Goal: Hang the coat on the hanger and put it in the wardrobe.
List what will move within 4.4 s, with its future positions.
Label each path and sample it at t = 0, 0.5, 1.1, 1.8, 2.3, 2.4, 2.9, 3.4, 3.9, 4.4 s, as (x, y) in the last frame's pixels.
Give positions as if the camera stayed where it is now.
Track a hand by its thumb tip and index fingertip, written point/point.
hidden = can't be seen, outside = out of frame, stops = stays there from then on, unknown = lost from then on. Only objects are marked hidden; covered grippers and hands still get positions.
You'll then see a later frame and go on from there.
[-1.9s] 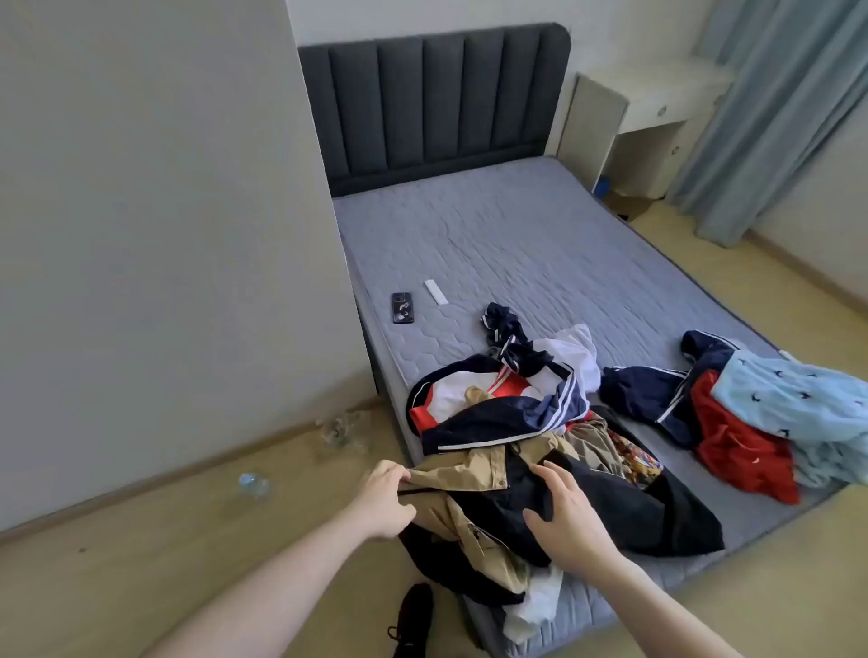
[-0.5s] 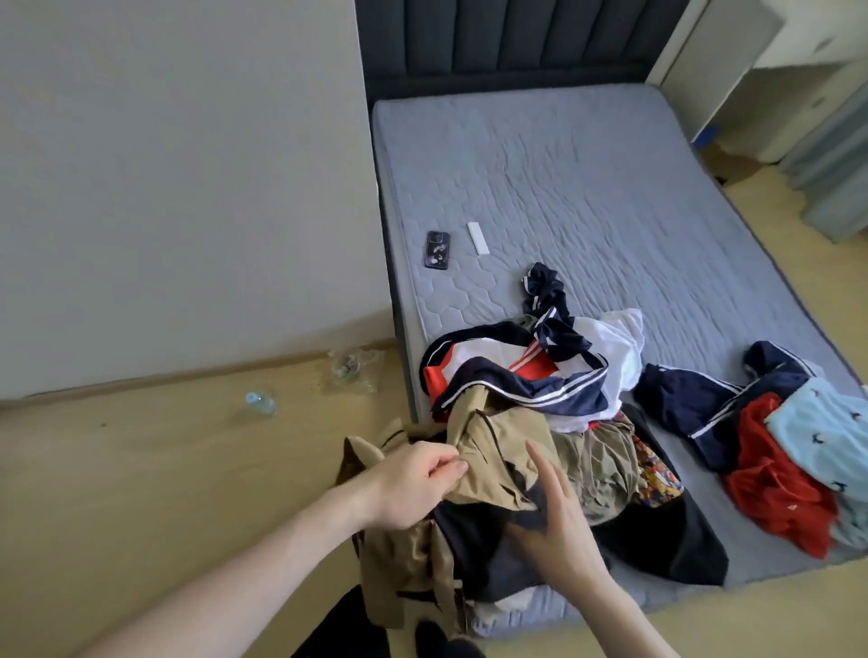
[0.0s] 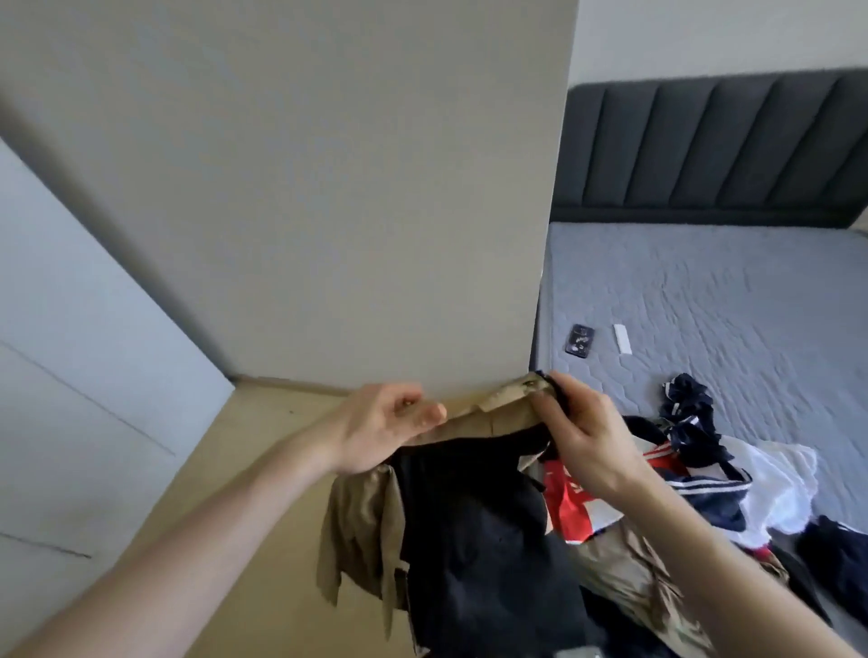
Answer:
tan and black coat: (461, 522) (282, 532) outside outside outside outside outside outside outside outside
white wardrobe door: (34, 597) (34, 597) (34, 597) (34, 597) (34, 597) (34, 597) outside outside outside outside
white wardrobe door: (68, 461) (68, 461) (68, 461) (68, 461) (68, 461) (68, 461) (68, 461) (68, 461) outside outside
left hand: (443, 404)/(404, 425) (175, 471)/(212, 464) outside outside outside outside outside outside outside outside
right hand: (534, 387)/(535, 406) (243, 345)/(271, 377) outside/(37, 354) outside outside outside outside outside outside outside

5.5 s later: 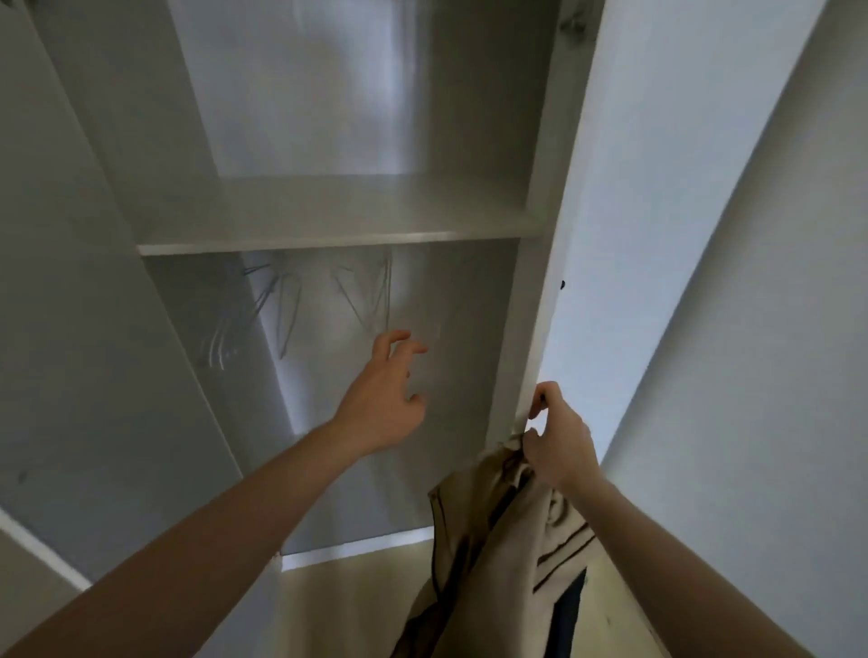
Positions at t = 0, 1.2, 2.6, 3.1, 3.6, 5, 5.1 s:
tan and black coat: (502, 563) (508, 500) (353, 387) (355, 394) (331, 406) outside outside
white wardrobe door: (556, 312) (635, 338) stops
white wire hanger: hidden hidden (461, 298) (450, 294) (439, 304) (454, 415) (459, 417)
left hand: (419, 395)/(425, 346) (449, 402)/(435, 424) (347, 338)/(352, 349) (353, 340)/(358, 350) (342, 355)/(344, 356) (305, 526)/(302, 520) (297, 522)/(305, 520)
right hand: (536, 437)/(530, 410) (532, 375)/(537, 365) (441, 313)/(456, 314) (446, 306)/(441, 305) (441, 338)/(435, 340) (564, 507)/(585, 543) (573, 510)/(598, 554)

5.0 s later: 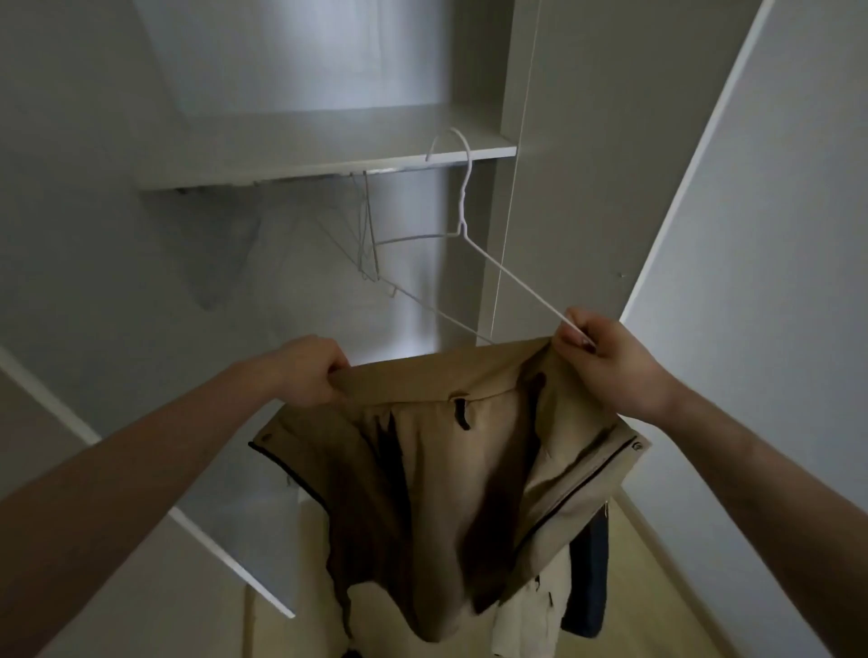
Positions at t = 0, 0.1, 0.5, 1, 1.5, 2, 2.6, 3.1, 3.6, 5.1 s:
tan and black coat: (454, 488) (474, 492) (475, 478) (345, 467) (303, 455) (330, 455) (379, 427) (429, 400) (469, 409) (434, 369)
white wire hanger: (468, 278) (474, 274) (494, 285) (491, 340) (470, 328) (460, 346) (479, 351) (462, 356) (526, 346) (563, 284)
left hand: (347, 399)/(342, 396) (337, 400)/(342, 401) (351, 374)/(354, 380) (365, 280)/(360, 291) (314, 282)/(282, 290) (333, 257)/(284, 266) (362, 191)/(314, 213) (430, 109)/(374, 147) (516, 280)/(440, 286) (446, 192)/(422, 201)
right hand: (559, 336)/(579, 349) (567, 333)/(590, 348) (589, 345)/(604, 364) (588, 353)/(619, 397) (615, 351)/(655, 390) (591, 361)/(638, 395) (602, 363)/(655, 397) (528, 383)/(530, 420) (562, 370)/(562, 424) (471, 432)/(487, 387)

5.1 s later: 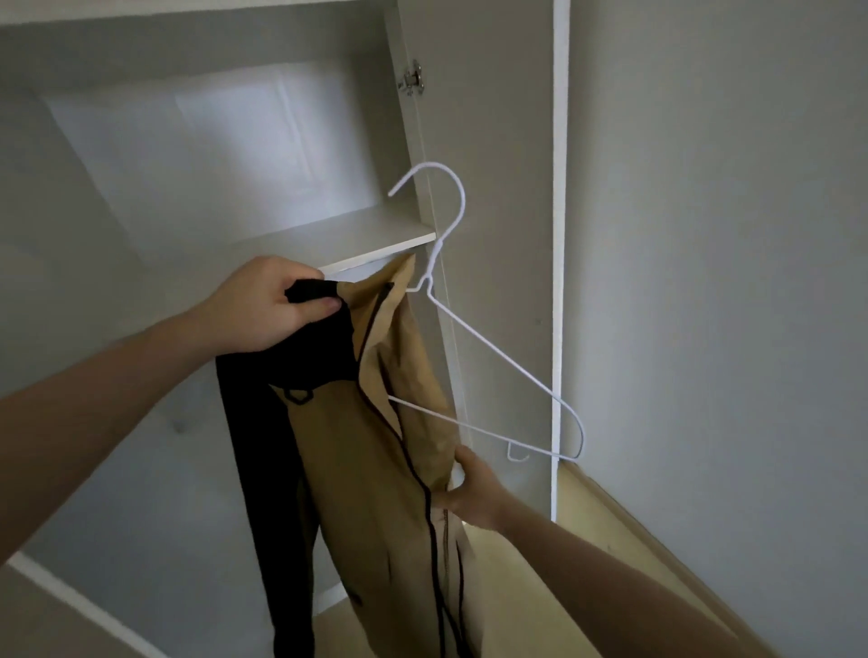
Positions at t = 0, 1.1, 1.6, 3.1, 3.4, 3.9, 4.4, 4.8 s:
tan and black coat: (366, 448) (383, 443) (363, 462) (373, 424) (397, 376) (399, 338) stops
white wire hanger: (448, 353) (379, 291) (376, 312) (360, 323) (381, 294) (386, 259) hidden hidden
left hand: (336, 303)/(313, 316) (301, 321)/(295, 352) (290, 333)/(276, 360) (267, 324)/(274, 300) (283, 274)/(283, 253) (305, 264)/(295, 263) stops
right hand: (422, 500)/(435, 452) (336, 459)/(324, 463) (460, 377)/(456, 354) (428, 387)/(419, 400) (425, 350)/(420, 361) (416, 305)/(414, 312) (411, 286)/(412, 294) (408, 299)/(416, 305)

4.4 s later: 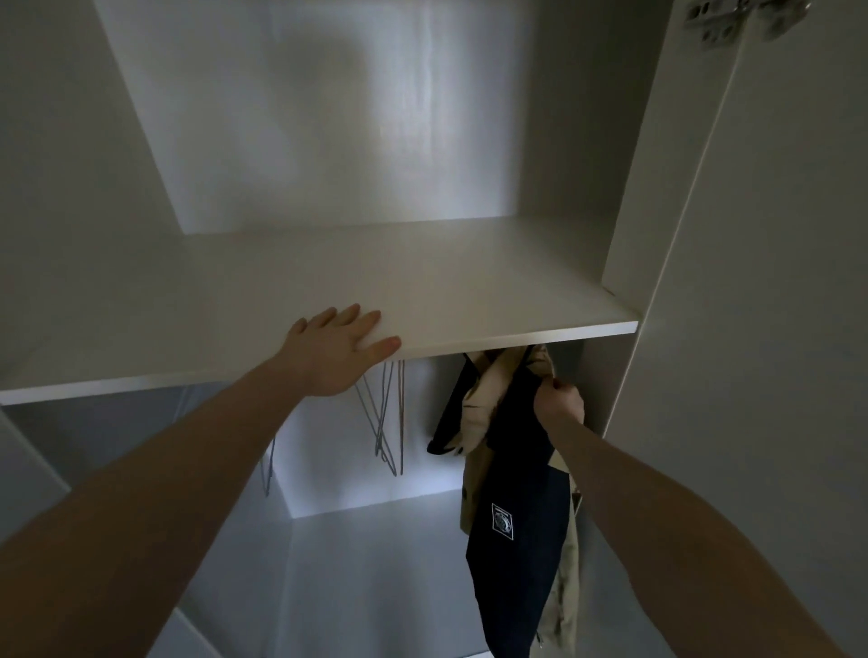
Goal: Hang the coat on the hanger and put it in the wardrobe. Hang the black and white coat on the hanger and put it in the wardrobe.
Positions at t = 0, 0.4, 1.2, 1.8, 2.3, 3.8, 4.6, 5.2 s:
tan and black coat: (513, 482) (510, 475) (486, 453) (483, 452) (483, 452) (483, 452) hidden hidden
pink wire hanger: (401, 418) (401, 418) (401, 418) (400, 418) (420, 416) outside hidden hidden
left hand: (392, 345)/(376, 311) (392, 343)/(373, 310) (390, 342)/(372, 311) (390, 344)/(373, 310) (390, 343)/(372, 311) outside/(519, 638) unknown
right hand: (548, 384)/(544, 393) (533, 396)/(539, 403) (464, 437)/(468, 418) (404, 426)/(401, 435) (433, 431)/(424, 434) outside unknown

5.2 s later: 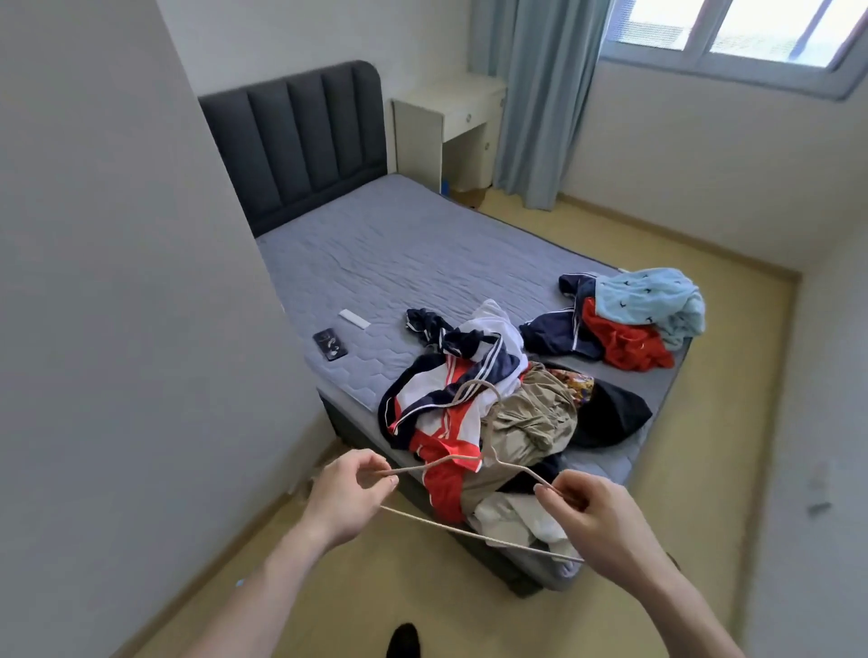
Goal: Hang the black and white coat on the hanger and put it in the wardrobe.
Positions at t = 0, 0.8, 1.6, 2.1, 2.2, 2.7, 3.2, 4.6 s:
pink wire hanger: (475, 495) (570, 343) (536, 335) (537, 336) (533, 323) (499, 318) (542, 325) outside
dark navy and white coat: (475, 353) (475, 353) (483, 346) (474, 354) (473, 350) (460, 368) (504, 429) outside
left hand: (397, 479)/(390, 475) (449, 420)/(441, 419) (493, 367)/(493, 366) (486, 375)/(488, 369) (474, 364)/(485, 359) (500, 367)/(503, 363) (503, 460)/(495, 453) outside
right hand: (537, 489)/(554, 512) (598, 383)/(619, 397) (551, 373)/(553, 381) (551, 380)/(555, 388) (544, 362)/(549, 369) (479, 357)/(498, 358) (524, 357)/(541, 344) outside

